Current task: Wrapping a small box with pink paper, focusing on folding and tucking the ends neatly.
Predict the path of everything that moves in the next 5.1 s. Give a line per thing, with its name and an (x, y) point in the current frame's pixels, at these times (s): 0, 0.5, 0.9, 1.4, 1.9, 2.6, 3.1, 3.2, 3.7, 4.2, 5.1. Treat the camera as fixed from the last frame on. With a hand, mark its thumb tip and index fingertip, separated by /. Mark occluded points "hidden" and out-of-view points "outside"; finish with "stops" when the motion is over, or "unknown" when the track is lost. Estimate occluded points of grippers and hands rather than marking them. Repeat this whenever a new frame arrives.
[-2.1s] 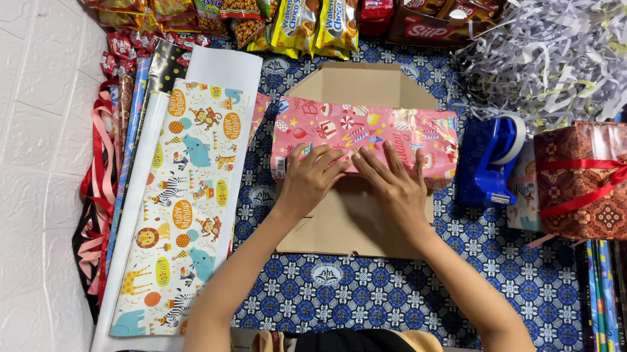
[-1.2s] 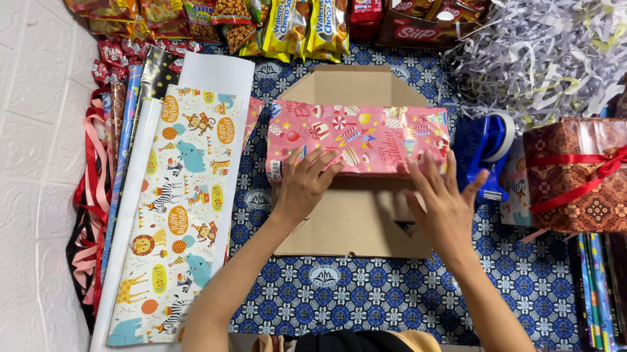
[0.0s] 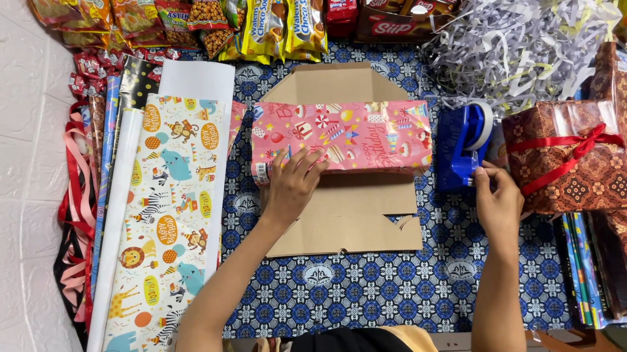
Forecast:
strip of clear tape: (475, 164) (480, 186) (468, 198) (437, 214) (349, 195) (338, 176) (336, 174) (336, 173) hidden hidden hidden
right hand: (480, 169)/(477, 175) (487, 186)/(483, 191) (471, 197)/(466, 201) (445, 214)/(440, 208) (351, 193)/(354, 192) (343, 182)/(342, 179) (341, 182)/(340, 178) (341, 181)/(340, 178) (342, 181)/(340, 175) (347, 184)/(341, 173) (343, 181)/(329, 172)

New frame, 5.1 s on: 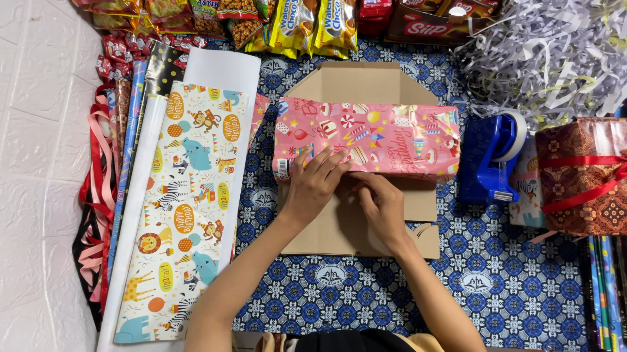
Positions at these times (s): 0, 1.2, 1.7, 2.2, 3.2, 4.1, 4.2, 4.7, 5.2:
box wrapped in pink birthday paper: (366, 140) (362, 155) (362, 158) (361, 156) (360, 157) (360, 157) (360, 157) (360, 156) (362, 151)
left hand: (340, 169)/(348, 164) (303, 183)/(341, 158) (324, 182)/(330, 168) (314, 158)/(319, 132) (322, 160)/(329, 133) (326, 162)/(330, 133) (326, 162)/(330, 134) (319, 159)/(318, 138) (315, 155)/(328, 139)
right hand: (365, 185)/(351, 174) (435, 152)/(413, 146) (397, 178)/(398, 166) (422, 163)/(404, 140) (424, 163)/(399, 143) (420, 163)/(398, 144) (420, 163)/(398, 144) (413, 163)/(398, 155) (413, 162)/(398, 147)

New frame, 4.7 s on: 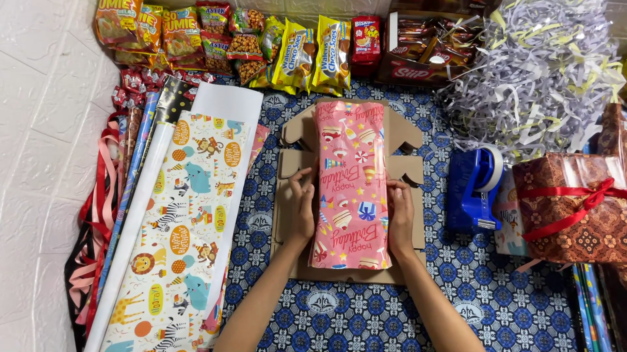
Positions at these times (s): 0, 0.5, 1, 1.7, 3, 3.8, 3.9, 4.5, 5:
box wrapped in pink birthday paper: (352, 184) (353, 179) (352, 176) (355, 174) (355, 170) stops
left hand: (313, 185)/(313, 167) (309, 182)/(321, 167) (306, 186)/(315, 171) (314, 189)/(322, 167) (307, 204)/(316, 205) (310, 206)/(317, 208) (310, 208)/(316, 209) (315, 207)/(321, 221) (325, 209)/(323, 229)
right hand: (401, 192)/(387, 184) (400, 190)/(387, 176) (402, 194)/(401, 179) (397, 195)/(389, 184) (399, 213)/(390, 213) (388, 216)/(383, 218) (388, 217)/(384, 218) (389, 216)/(382, 222) (392, 217)/(380, 224)

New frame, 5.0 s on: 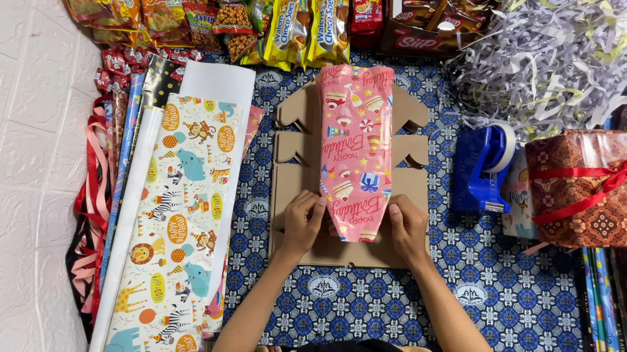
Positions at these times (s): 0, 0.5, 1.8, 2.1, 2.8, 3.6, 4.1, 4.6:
left hand: (323, 195)/(322, 215) (326, 198)/(325, 216) (338, 201)/(331, 215) (340, 205)/(336, 214) (340, 202)/(337, 205) (342, 200)/(335, 193) (343, 209)/(356, 201) (335, 209)/(353, 205)
right hand: (394, 203)/(382, 210) (384, 208)/(379, 213) (371, 210)/(377, 219) (365, 211)/(372, 227) (362, 209)/(368, 220) (373, 215)/(383, 196) (373, 208)/(362, 201) (375, 206)/(362, 205)

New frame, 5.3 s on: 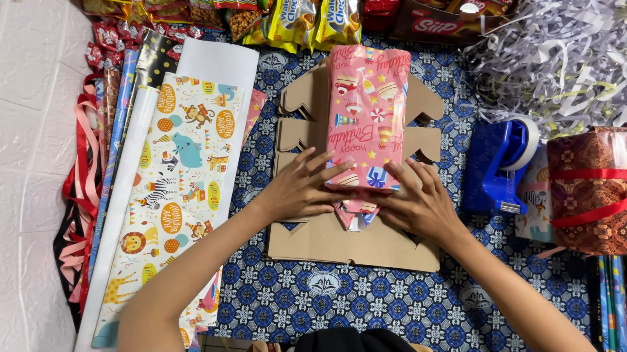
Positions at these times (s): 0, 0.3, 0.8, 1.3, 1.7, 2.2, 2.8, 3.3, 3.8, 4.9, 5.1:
left hand: (336, 210)/(350, 198) (340, 209)/(347, 193) (339, 209)/(350, 195) (336, 206)/(350, 197) (331, 203)/(339, 188) (319, 184)/(346, 172) (328, 184)/(352, 186) (331, 186)/(358, 196) (331, 188)/(357, 196) (340, 192)/(356, 195) (340, 193)/(355, 195)
right hand: (378, 209)/(372, 195) (380, 211)/(372, 200) (383, 210)/(384, 199) (380, 210)/(383, 204) (396, 199)/(404, 182) (390, 193)/(381, 170) (387, 200)/(377, 172) (385, 193)/(375, 180) (386, 189)/(368, 188) (380, 192)/(367, 196) (382, 191)/(369, 195)

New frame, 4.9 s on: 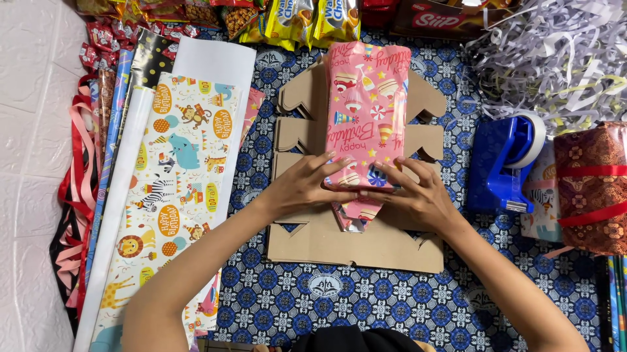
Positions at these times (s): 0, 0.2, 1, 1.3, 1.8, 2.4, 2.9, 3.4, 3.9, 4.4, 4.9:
right hand: (382, 192)/(369, 196) (384, 191)/(371, 195) (379, 196)/(368, 196) (382, 195)/(365, 199) (380, 197)/(369, 199) (381, 199)/(368, 198) (380, 200)/(370, 199) (391, 188)/(373, 191) (397, 182)/(365, 197) (380, 193)/(368, 197) (385, 198)/(370, 199)

